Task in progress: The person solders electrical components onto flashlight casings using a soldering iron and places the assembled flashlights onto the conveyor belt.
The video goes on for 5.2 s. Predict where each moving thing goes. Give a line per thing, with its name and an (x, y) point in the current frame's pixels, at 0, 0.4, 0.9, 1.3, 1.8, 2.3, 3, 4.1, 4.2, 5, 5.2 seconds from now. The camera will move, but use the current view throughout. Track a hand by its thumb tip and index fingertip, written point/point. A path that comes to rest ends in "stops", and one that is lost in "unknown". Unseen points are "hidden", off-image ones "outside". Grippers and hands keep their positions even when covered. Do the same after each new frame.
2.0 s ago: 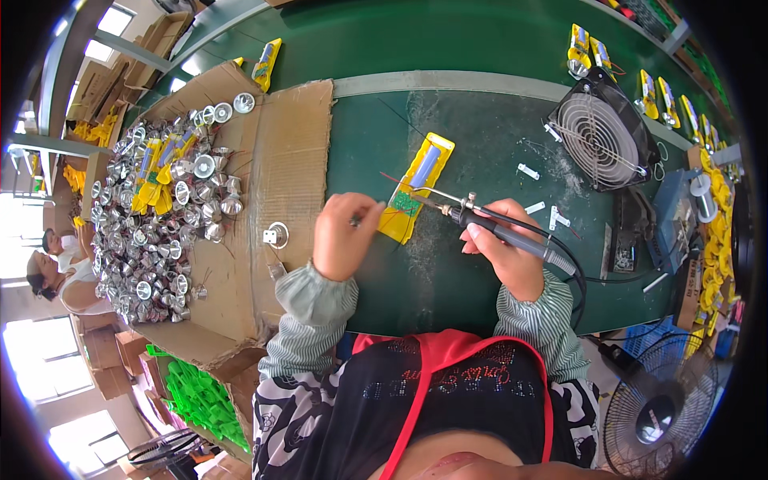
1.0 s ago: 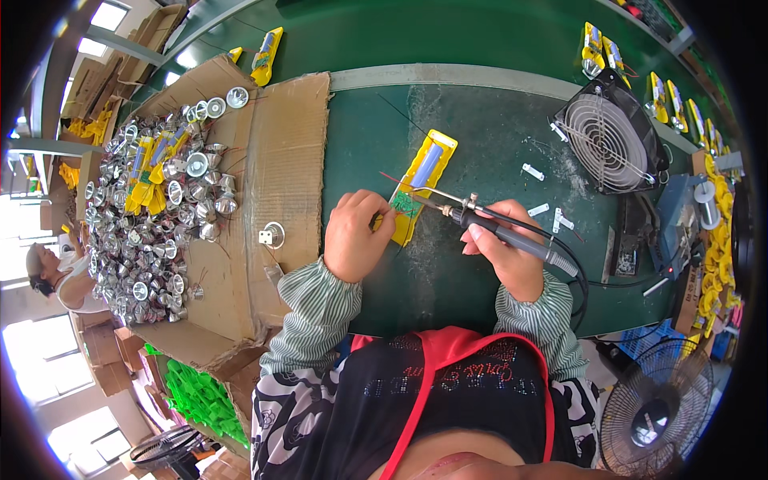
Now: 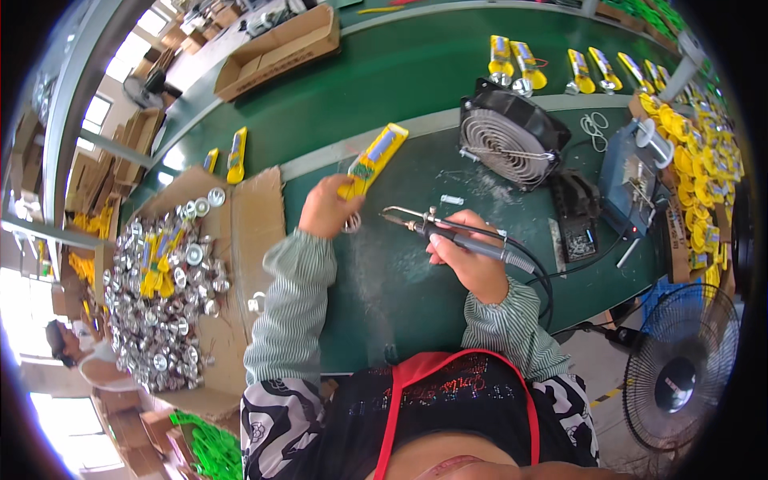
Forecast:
soldering iron with solder feeder: (464, 242) (474, 235) (467, 235) (467, 236) (458, 244) (446, 248) (438, 249) (439, 251) (436, 250) (422, 248) (419, 247)
yellow flashlight casing: (373, 160) (472, 69) stops
yellow flashlight casing: (236, 155) (236, 155) (236, 155) (236, 155) (236, 155) (236, 155) (236, 155) (236, 155) (236, 155) (250, 140) (250, 139)
silver reflector with wires: (352, 223) (443, 105) stops
black square fume fan: (511, 138) (511, 138) (506, 136) (504, 137) (502, 139) (502, 138) (495, 137) (504, 136) stops
small white LED strip: (470, 155) (470, 155) (470, 155) (470, 155) (464, 162) (469, 162) (462, 162) (506, 216) (510, 222) stops
left hand: (361, 198)/(350, 180) (398, 108)/(397, 89) (447, 124)/(448, 112) (448, 122)/(443, 119) (441, 182)/(461, 166) (439, 183)/(465, 167) (441, 174)/(446, 163) (477, 203)/(474, 195) (480, 209)/(480, 198) (264, 157)/(247, 138) (264, 155)/(248, 138)
right hand: (435, 240)/(438, 229) (443, 230)/(447, 222) (435, 230)/(437, 225) (434, 231)/(435, 227) (423, 242)/(426, 235) (417, 251)/(418, 232) (413, 251)/(414, 238) (414, 254)/(415, 243) (412, 252)/(415, 242) (406, 254)/(412, 244) (403, 253)/(410, 245)

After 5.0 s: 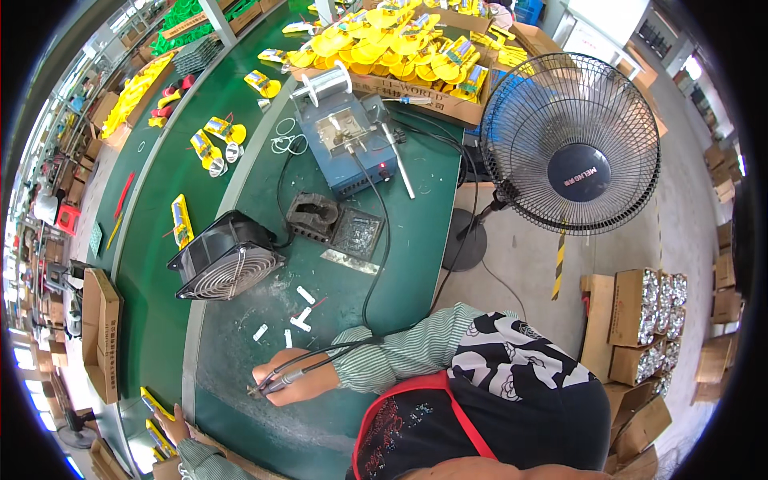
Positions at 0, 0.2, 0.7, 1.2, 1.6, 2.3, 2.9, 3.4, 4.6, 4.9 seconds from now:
soldering iron with solder feeder: (281, 383) (278, 384) (296, 363) (287, 345) (280, 347) (290, 362) (297, 384) (302, 396) stops
yellow flashlight casing: (156, 404) (154, 403) (158, 398) (266, 418) (277, 412) stops
left hand: (174, 407)/(153, 406) (172, 406)/(153, 405) (178, 406)/(154, 405) (311, 435)/(275, 427) outside outside (265, 470)/(260, 470) (288, 446)/(286, 445) stops
right hand: (277, 399)/(273, 388) (274, 401)/(273, 389) (286, 384)/(281, 376) (273, 361)/(268, 352) (273, 362)/(267, 351) (277, 376)/(271, 367) (292, 398)/(283, 388) (300, 414)/(292, 405) (305, 413)/(297, 404) unknown

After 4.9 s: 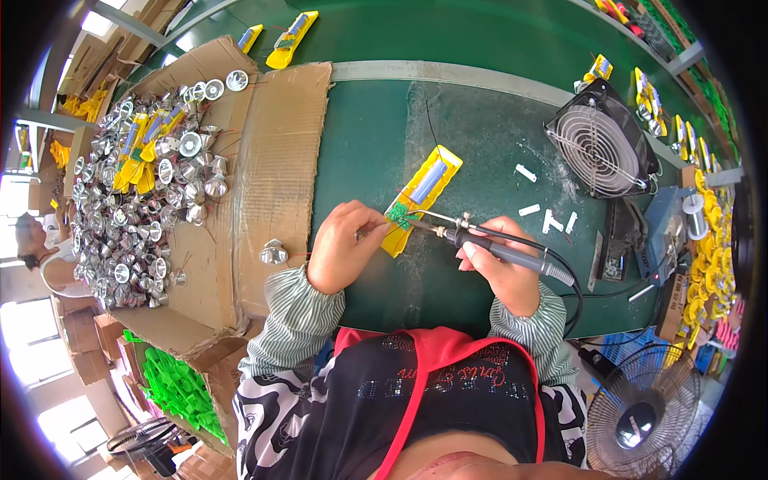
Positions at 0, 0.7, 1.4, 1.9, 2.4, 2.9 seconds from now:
soldering iron with solder feeder: (502, 252) (506, 251) (496, 250) (496, 252) (547, 232) (568, 229)
yellow flashlight casing: (420, 199) (420, 199) (420, 199) (420, 199) (410, 194) (471, 88)
left hand: (384, 229)/(378, 225) (383, 231)/(378, 228) (382, 223)/(373, 223) (382, 224)/(373, 224) (381, 228)/(370, 222) (456, 124)/(444, 95)

